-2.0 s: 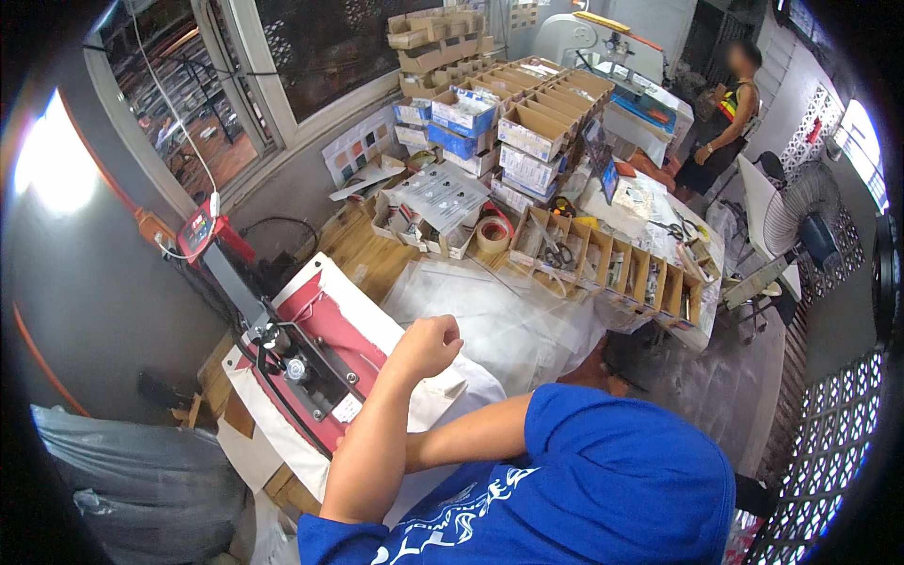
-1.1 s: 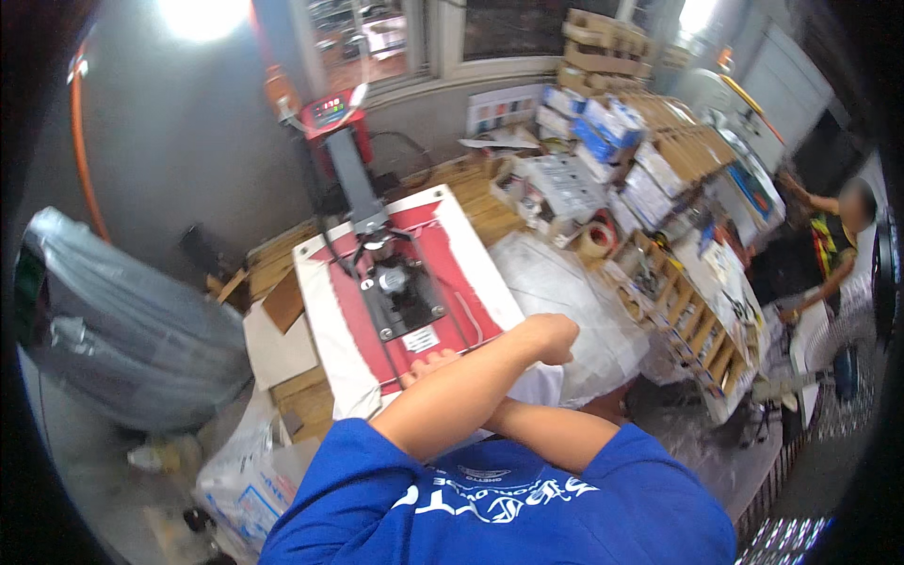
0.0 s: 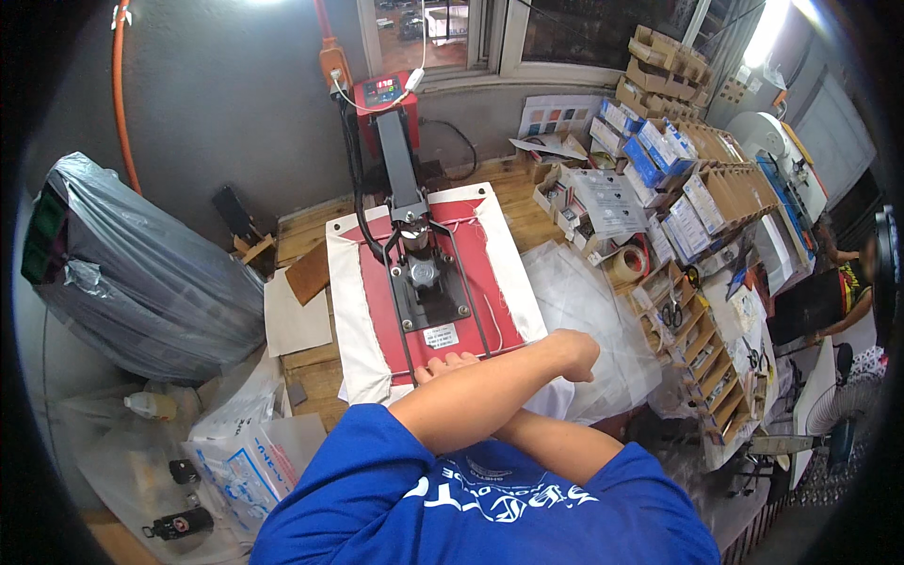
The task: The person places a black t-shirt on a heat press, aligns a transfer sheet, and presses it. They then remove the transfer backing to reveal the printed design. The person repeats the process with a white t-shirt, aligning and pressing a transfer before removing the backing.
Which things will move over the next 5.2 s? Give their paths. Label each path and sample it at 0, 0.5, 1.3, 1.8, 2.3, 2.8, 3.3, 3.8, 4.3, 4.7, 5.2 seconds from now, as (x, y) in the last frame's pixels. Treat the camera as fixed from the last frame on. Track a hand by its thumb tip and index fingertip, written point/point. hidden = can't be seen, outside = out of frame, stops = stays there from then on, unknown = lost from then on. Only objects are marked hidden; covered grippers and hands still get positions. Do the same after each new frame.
red and white heat press lid with black handle: (431, 292) (429, 290) (428, 288) (429, 289) (421, 298) (409, 253) stops
white t-shirt: (552, 400) (552, 400) (552, 400) (552, 400) (552, 400) (460, 414) (468, 426) (465, 414) (463, 434) (437, 428) (444, 380)
left hand: (589, 381)/(582, 365) (604, 378)/(602, 364) (587, 378)/(586, 373) (582, 373)/(587, 361) (572, 319)/(581, 293) (374, 408)/(377, 404) (413, 353)/(407, 336) (315, 345)/(313, 334) (329, 437)/(323, 429) (157, 332)/(147, 326) (292, 293)/(293, 287)
right hand: (427, 398)/(428, 374) (430, 398)/(427, 372) (430, 402)/(430, 379) (429, 405)/(432, 383) (430, 410)/(425, 368) (556, 390)/(562, 378) (537, 447)/(546, 425) (551, 367)/(555, 356) (587, 369)/(589, 355) (716, 194)/(719, 182) (553, 222)/(554, 226)

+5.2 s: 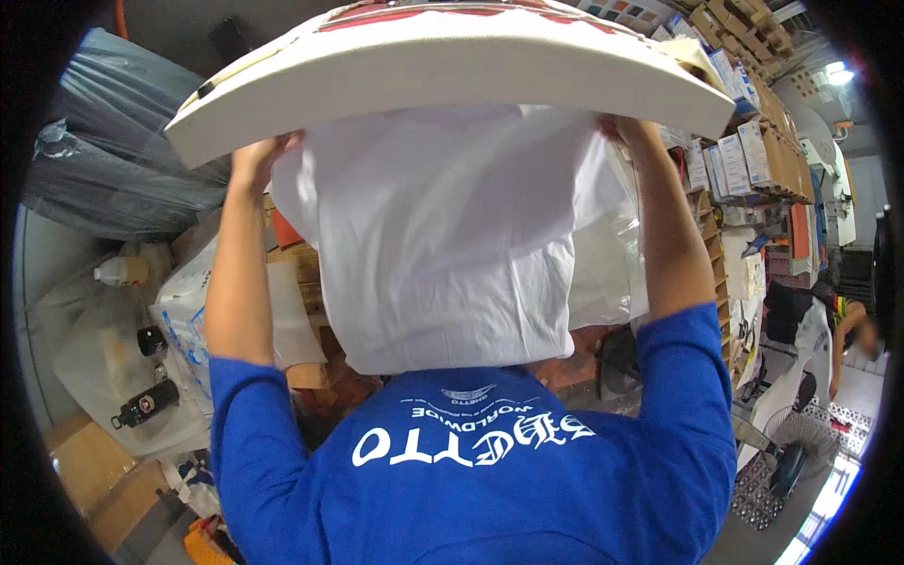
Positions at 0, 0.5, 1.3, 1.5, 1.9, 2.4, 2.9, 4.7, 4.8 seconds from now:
white t-shirt: (445, 233) (450, 257) (454, 254) (458, 268) (455, 264) (450, 250) (453, 249) (458, 268) (457, 268)
left hand: (283, 115)/(285, 111) (313, 217)/(321, 222) (318, 130)/(322, 136) (320, 136)/(325, 142) (331, 131)/(337, 136) (321, 183)/(341, 192) (293, 162)/(301, 159) (326, 351)/(330, 343) (326, 352)/(331, 344)
right hand: (606, 93)/(604, 99) (564, 211)/(558, 215) (564, 111)/(564, 125) (551, 107)/(553, 121) (533, 110)/(531, 125) (577, 163)/(543, 176) (584, 147)/(580, 149) (593, 325)/(588, 325) (592, 326)/(586, 326)

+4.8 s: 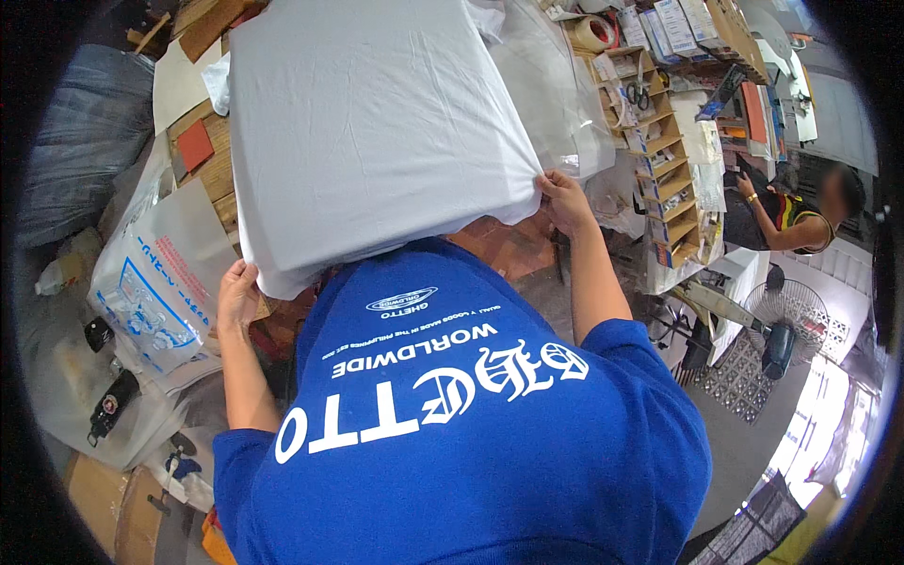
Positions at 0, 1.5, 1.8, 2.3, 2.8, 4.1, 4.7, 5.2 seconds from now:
white t-shirt: (374, 134) (368, 115) (363, 110) (375, 92) stops
translucent transfer sheet with blue and red print: (155, 294) (155, 294) (155, 294) (155, 294) (163, 287) (308, 87) (352, 86) (347, 91)
black-handled scissors: (637, 93) (637, 93) (637, 93) (644, 74) hidden (461, 197) (437, 194) (439, 199)
left hand: (252, 265)/(258, 256) (203, 87)/(213, 80) (216, 83)/(221, 76) (190, 233)/(188, 231) (192, 297)/(181, 296) (389, 141)/(381, 102) (407, 157)/(409, 123) (404, 149)/(413, 132)
right hand: (538, 176)/(532, 178) (500, 9)/(497, 15) (503, 9)/(501, 13) (629, 78)/(630, 81) (639, 87)/(649, 86) (465, 216)/(455, 202) (427, 206)/(426, 196) (429, 206)/(429, 198)

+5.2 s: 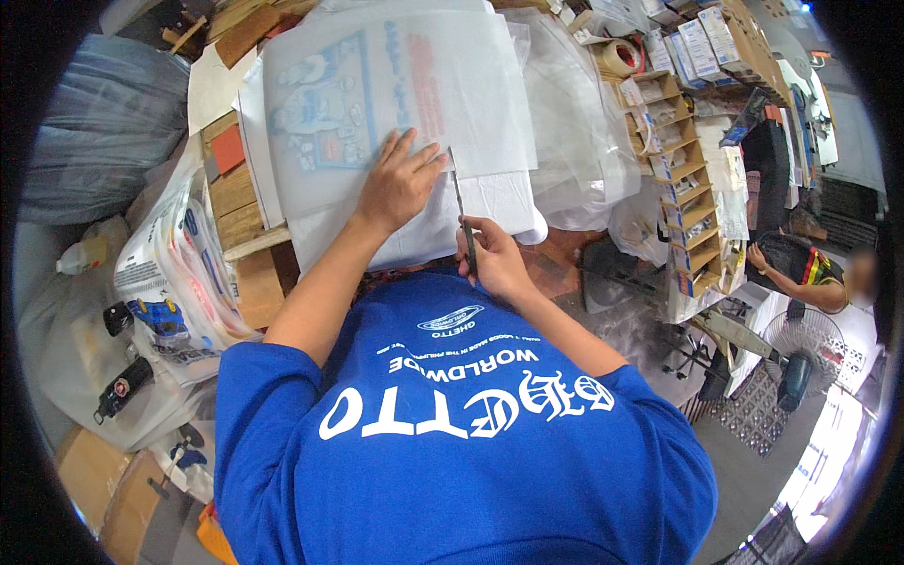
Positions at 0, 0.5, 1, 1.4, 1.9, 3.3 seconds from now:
translucent transfer sheet with blue and red print: (379, 113) (373, 121) (361, 136) (356, 142) (374, 118) (386, 126)
black-handled scissors: (465, 226) (462, 192) (460, 150) (458, 101) (557, 151) (483, 245)
left hand: (433, 174)/(442, 157) (434, 191)/(448, 172) (434, 209)/(450, 186) (427, 216)/(418, 174) (385, 141)/(375, 103) (457, 190)/(466, 176)
right hand: (455, 232)/(455, 224) (461, 202)/(451, 199) (459, 157)/(450, 151) (459, 110)/(451, 106) (556, 156)/(547, 142) (472, 254)/(471, 242)

